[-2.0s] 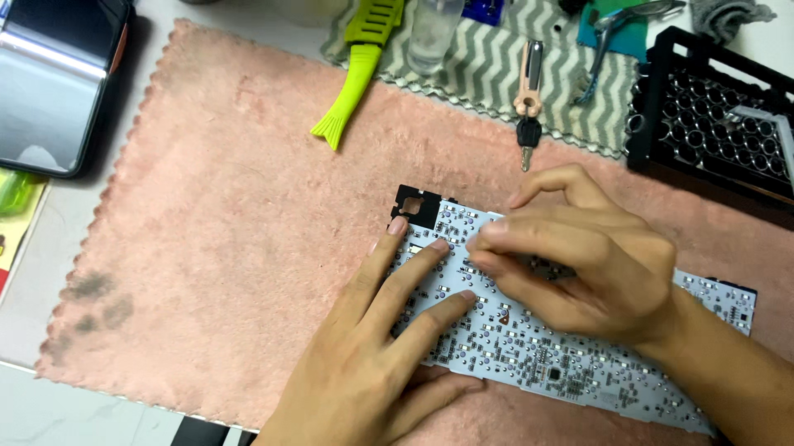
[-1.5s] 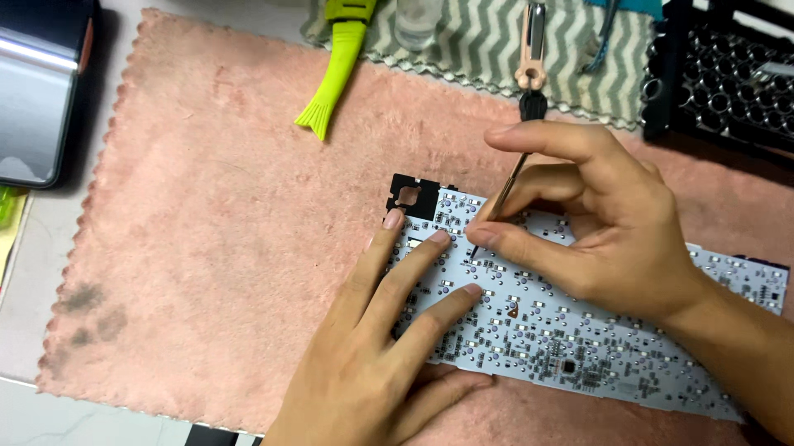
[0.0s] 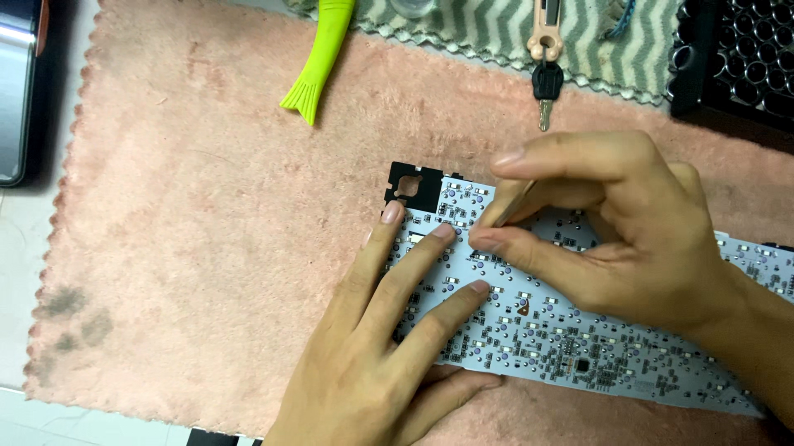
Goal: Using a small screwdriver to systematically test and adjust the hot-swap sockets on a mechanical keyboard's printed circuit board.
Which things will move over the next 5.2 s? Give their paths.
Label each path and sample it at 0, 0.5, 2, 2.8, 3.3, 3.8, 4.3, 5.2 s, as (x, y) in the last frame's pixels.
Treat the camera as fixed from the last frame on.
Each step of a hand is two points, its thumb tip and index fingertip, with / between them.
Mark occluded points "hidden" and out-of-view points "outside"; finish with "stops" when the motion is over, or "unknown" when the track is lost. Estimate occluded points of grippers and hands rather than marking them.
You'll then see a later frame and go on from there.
small silver screwdriver: (511, 206) (512, 208) hidden hidden hidden hidden hidden (560, 141)
white keyboard circuit board: (586, 317) (591, 320) (586, 344) (585, 345) (584, 345) (581, 346) (582, 347) (619, 343)
left hand: (503, 380)/(482, 288) (506, 384)/(482, 291) (505, 389)/(481, 290) (503, 390)/(482, 290) (505, 387)/(478, 291) (502, 386)/(479, 291) (502, 389)/(480, 290) (508, 415)/(483, 320)
right hand: (476, 248)/(513, 155) (483, 251)/(489, 156) (481, 269)/(501, 251) (475, 268)/(493, 256) (475, 271)/(490, 252) (475, 271)/(491, 244) (474, 266)/(496, 243) (528, 179)/(580, 21)

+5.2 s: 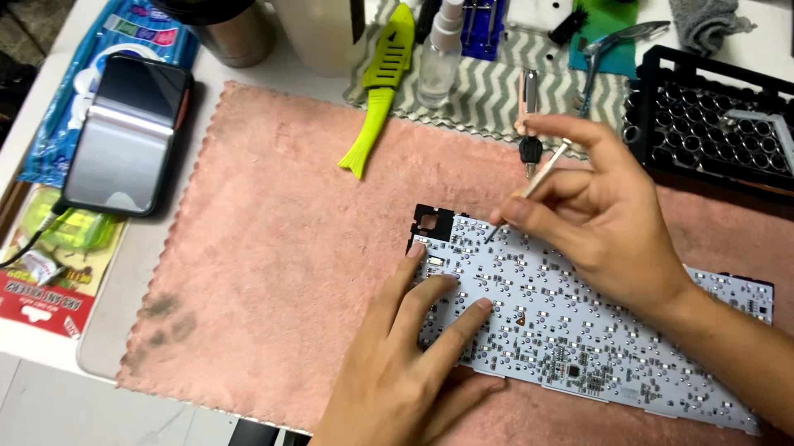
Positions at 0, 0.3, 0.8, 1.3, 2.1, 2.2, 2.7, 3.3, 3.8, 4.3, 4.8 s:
small silver screwdriver: (531, 187) (502, 197) (499, 195) (492, 203) (487, 207) (486, 208) (487, 204) (489, 209) (486, 225) (487, 222) (484, 204)
white keyboard circuit board: (581, 320) (572, 313) (558, 293) (560, 294) (563, 299) (565, 300) (567, 300) (558, 300) (556, 306) (556, 310) (553, 301)
left hand: (507, 382)/(486, 308) (503, 374)/(482, 301) (492, 350)/(473, 295) (499, 351)/(477, 294) (499, 352)/(479, 297) (498, 352)/(480, 298) (497, 354)/(478, 297) stops
right hand: (512, 211)/(537, 117) (484, 224)/(484, 155) (479, 216)/(488, 150) (470, 231)/(475, 160) (466, 234)/(466, 164) (466, 237)/(466, 168) (465, 237)/(464, 172) (466, 240)/(469, 166) (457, 247)/(468, 190) (457, 246)/(469, 192) (461, 228)/(469, 160)

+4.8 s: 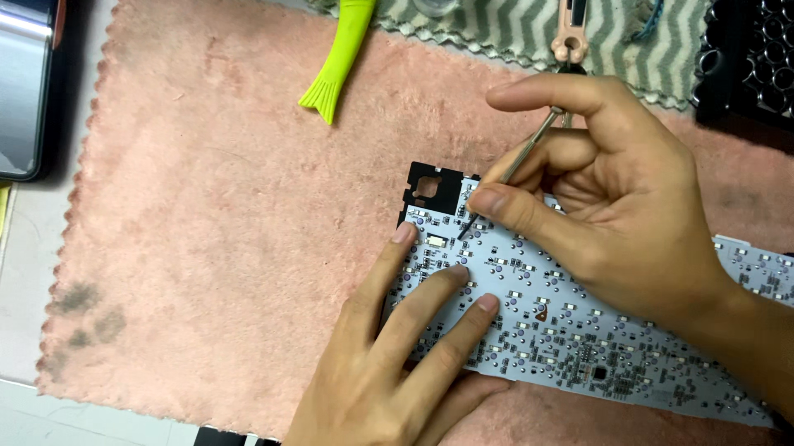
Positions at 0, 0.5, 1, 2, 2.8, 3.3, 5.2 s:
small silver screwdriver: (512, 168) (499, 172) (501, 182) (508, 190) (508, 192) (546, 159) hidden
white keyboard circuit board: (605, 317) (604, 318) (603, 319) (611, 326) (616, 332) (621, 332) (787, 423)
left hand: (513, 378)/(487, 302) (515, 379)/(489, 304) (508, 376)/(488, 300) (515, 382)/(488, 303) (515, 383)/(491, 305) (517, 398)/(491, 315) outside/(503, 374)
right hand: (475, 202)/(495, 99) (467, 204)/(483, 96) (463, 219)/(481, 129) (468, 229)/(497, 146) (467, 225)/(495, 145) (501, 191)/(522, 149) unknown

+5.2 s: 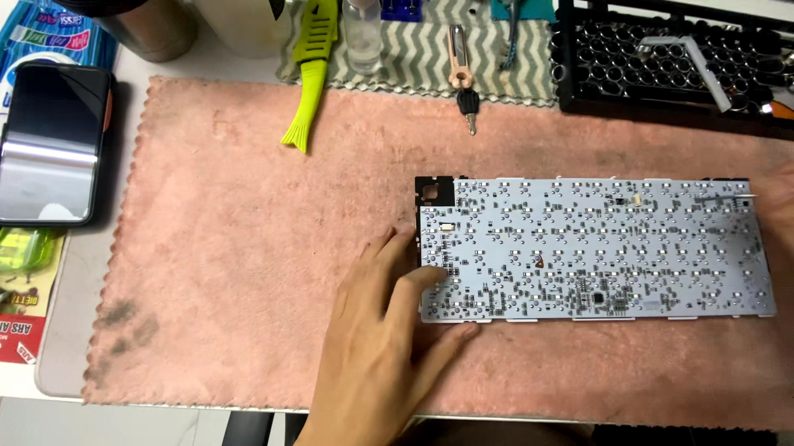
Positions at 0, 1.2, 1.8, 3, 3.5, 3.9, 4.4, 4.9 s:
white keyboard circuit board: (593, 249) (552, 206) stops
left hand: (477, 326)/(440, 278) (475, 281)/(446, 251) stops

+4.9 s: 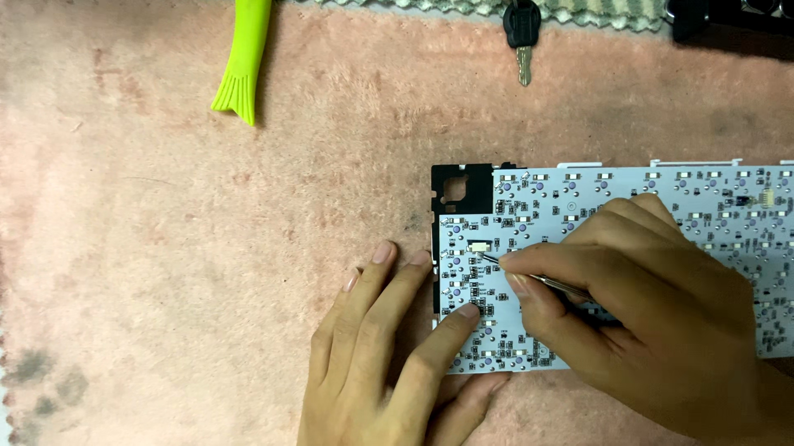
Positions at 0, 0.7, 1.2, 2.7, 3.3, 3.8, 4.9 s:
small silver screwdriver: (551, 282) (554, 282) (557, 284) (560, 282) (562, 282) (575, 280) hidden
right hand: (518, 266)/(510, 264) (520, 265)/(513, 264) (522, 267)/(514, 266) (525, 268)/(516, 264) (533, 265)/(521, 264) (536, 265)/(524, 261) (543, 274)/(521, 249)

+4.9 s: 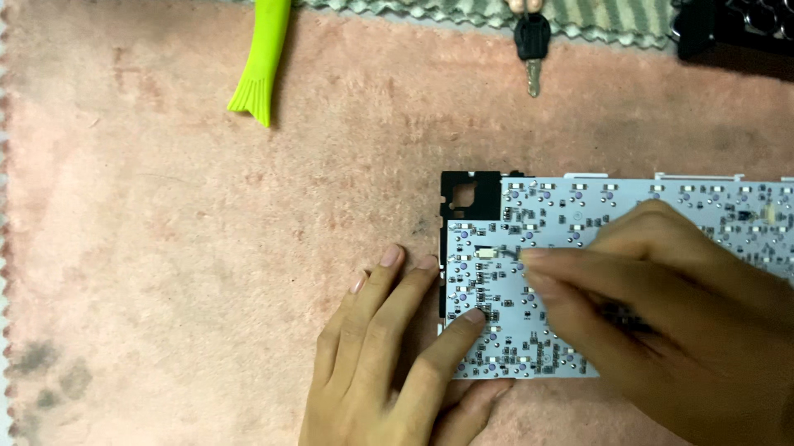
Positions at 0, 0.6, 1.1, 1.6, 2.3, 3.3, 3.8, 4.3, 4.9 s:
small silver screwdriver: hidden hidden (627, 264) (601, 264) (590, 262) (601, 174) (489, 95) (416, 207) (402, 224)
white keyboard circuit board: (655, 276) (663, 258) (680, 273) (683, 270) (685, 272) (709, 302) (694, 299) (696, 300) (686, 307)
left hand: (512, 378)/(476, 316) (515, 363)/(476, 309) (520, 363)/(481, 306) (526, 361)/(484, 299) (530, 363)/(485, 295) (516, 386)/(479, 313) (506, 387)/(474, 309) (512, 383)/(478, 311) (509, 389)/(477, 313)

